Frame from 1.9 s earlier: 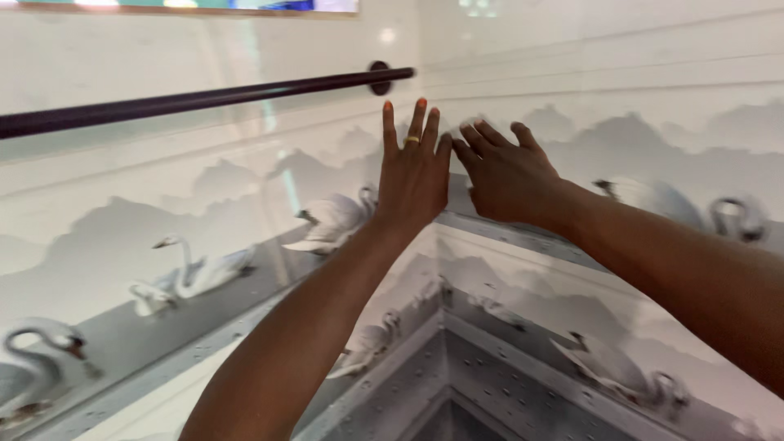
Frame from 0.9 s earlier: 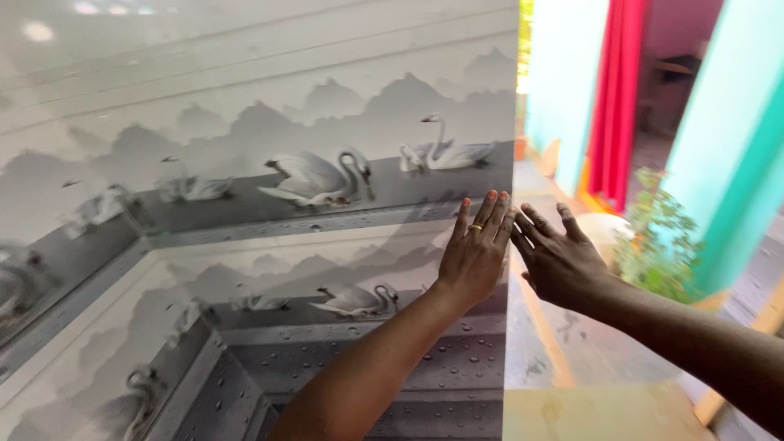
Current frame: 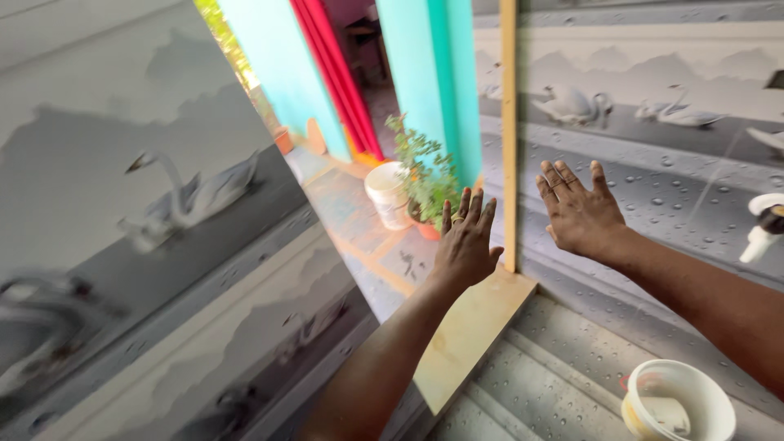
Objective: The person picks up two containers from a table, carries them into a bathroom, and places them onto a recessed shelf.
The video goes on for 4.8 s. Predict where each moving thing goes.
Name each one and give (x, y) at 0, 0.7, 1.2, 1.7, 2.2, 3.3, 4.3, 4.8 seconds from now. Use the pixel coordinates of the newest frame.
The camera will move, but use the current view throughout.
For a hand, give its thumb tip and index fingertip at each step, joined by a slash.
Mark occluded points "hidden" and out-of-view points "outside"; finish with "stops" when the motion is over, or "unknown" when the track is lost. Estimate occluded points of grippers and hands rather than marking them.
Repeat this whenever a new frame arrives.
left hand: (499, 251)/(491, 200) (550, 187)/(544, 144) (583, 164)/(590, 127) (627, 105)/(652, 74) (677, 95)/(713, 75) (629, 149)/(675, 124) (548, 204)/(577, 182) (485, 171)/(505, 153)
right hand: (552, 226)/(542, 178) (586, 181)/(596, 137) (623, 162)/(650, 115) (681, 81)/(728, 42) (729, 84)/outside (677, 201)/(747, 180) (554, 235)/(591, 227) (475, 203)/(499, 193)

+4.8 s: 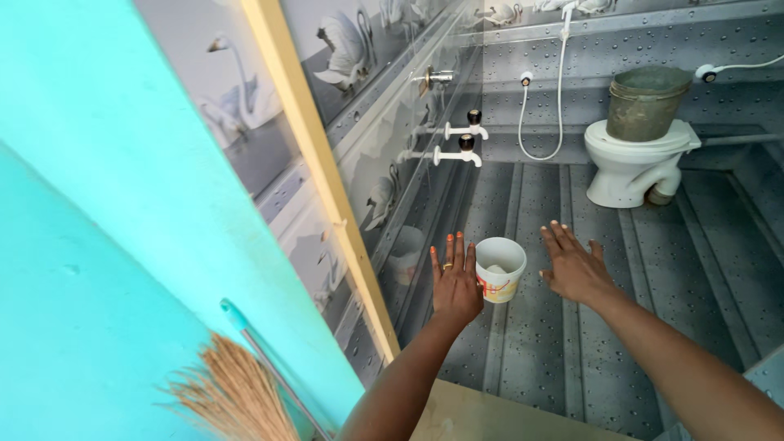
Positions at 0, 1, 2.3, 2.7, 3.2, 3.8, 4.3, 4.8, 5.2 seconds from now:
left hand: (478, 283)/(468, 243) outside outside outside outside unknown
right hand: (545, 275)/(546, 228) outside/(532, 406) outside outside outside outside outside outside outside

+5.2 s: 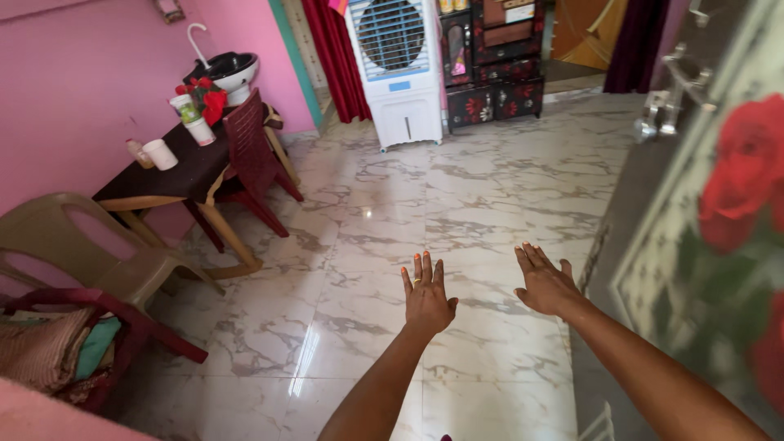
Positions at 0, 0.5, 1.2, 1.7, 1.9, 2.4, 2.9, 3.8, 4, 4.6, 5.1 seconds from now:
white plastic tub: (160, 154) (160, 154) (160, 154) (160, 154) (160, 154) (160, 154) (160, 154) (160, 154) (160, 154) (151, 160) (126, 154)
left hand: (455, 300)/(437, 261) (385, 215)/(369, 188) (302, 187)/(282, 170) (259, 169)/(237, 158) (230, 174)/(208, 165) (178, 162)/(156, 154) (160, 149)/(140, 143) (134, 153)/(120, 149) (141, 158)/(128, 155) (131, 148)/(118, 152) (142, 154)/(118, 149)
right hand: (520, 293)/(520, 248) (435, 199)/(436, 167) (336, 167)/(327, 144) (279, 153)/(270, 135) (256, 157)/(246, 140) (207, 145)/(198, 128) (193, 135)/(185, 121) (164, 141)/(162, 130) (170, 147)/(170, 137) (150, 149)/(148, 154) (131, 140)/(126, 132)

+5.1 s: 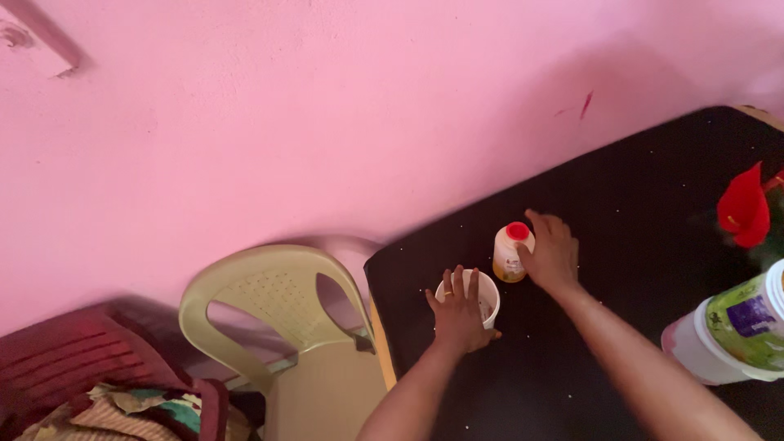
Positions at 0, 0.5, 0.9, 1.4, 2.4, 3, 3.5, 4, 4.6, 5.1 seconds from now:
white plastic tub: (473, 300) (472, 295) (474, 297) (470, 309) (476, 307) (495, 322) (582, 368) outside hidden hidden
red-capped bottle of yellow liquid: (512, 252) (519, 259) (542, 309) (545, 321) (545, 321) (557, 336) (661, 397) outside hidden hidden
left hand: (497, 339)/(472, 269) (490, 328)/(476, 268) (491, 329)/(478, 269) (487, 350)/(446, 280) (491, 346)/(460, 297) (500, 365)/(476, 300) (576, 421)/(556, 324) outside unknown
right hand: (520, 246)/(532, 212) (515, 258)/(534, 236) (536, 295)/(559, 268) (537, 345)/(581, 289) (527, 345)/(551, 305) (538, 363)/(569, 317) (628, 433)/(677, 390) outside unknown

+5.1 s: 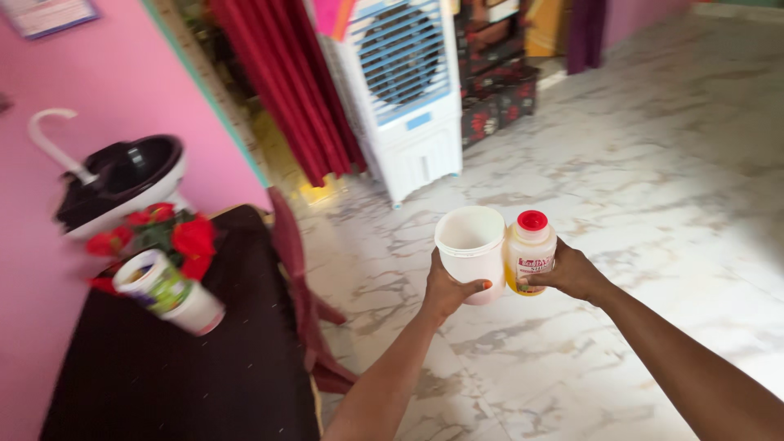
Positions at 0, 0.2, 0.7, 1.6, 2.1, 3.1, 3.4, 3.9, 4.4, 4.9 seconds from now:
white plastic tub: (472, 252) (539, 259) outside outside outside hidden hidden hidden hidden hidden
red-capped bottle of yellow liquid: (529, 252) (603, 267) outside outside outside hidden hidden hidden hidden hidden
left hand: (489, 283)/(453, 242) (556, 293)/(517, 244) outside/(780, 263) outside outside unknown
right hand: (523, 283)/(534, 241) (596, 297)/(611, 254) outside outside outside unknown

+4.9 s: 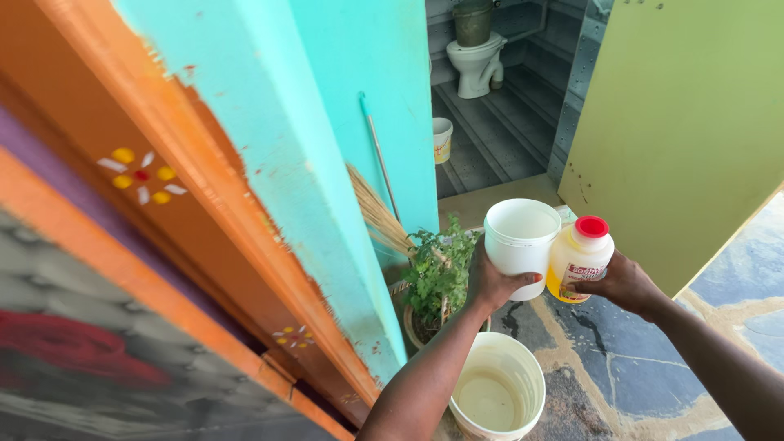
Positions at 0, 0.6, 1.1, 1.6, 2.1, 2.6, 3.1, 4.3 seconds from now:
white plastic tub: (521, 246) (576, 187) (609, 141) (611, 99) (576, 87) (527, 58) (507, 30) (456, 0)
red-capped bottle of yellow liquid: (579, 260) (622, 208) (654, 159) (653, 109) (611, 92) (566, 62) (543, 30) outside
left hand: (542, 278)/(501, 233) (595, 212)/(556, 171) (631, 159)/(588, 130) (635, 112)/(591, 93) (593, 100)/(553, 81) (542, 68)/(507, 55) (522, 37)/(491, 30) (467, 9)/outside
right hand: (570, 288)/(577, 259) (613, 232)/(618, 206) (646, 180)/(654, 150) (649, 126)/(658, 93) (611, 107)/(607, 88) (565, 74)/(566, 58) (539, 41)/(544, 25) (478, 9)/outside

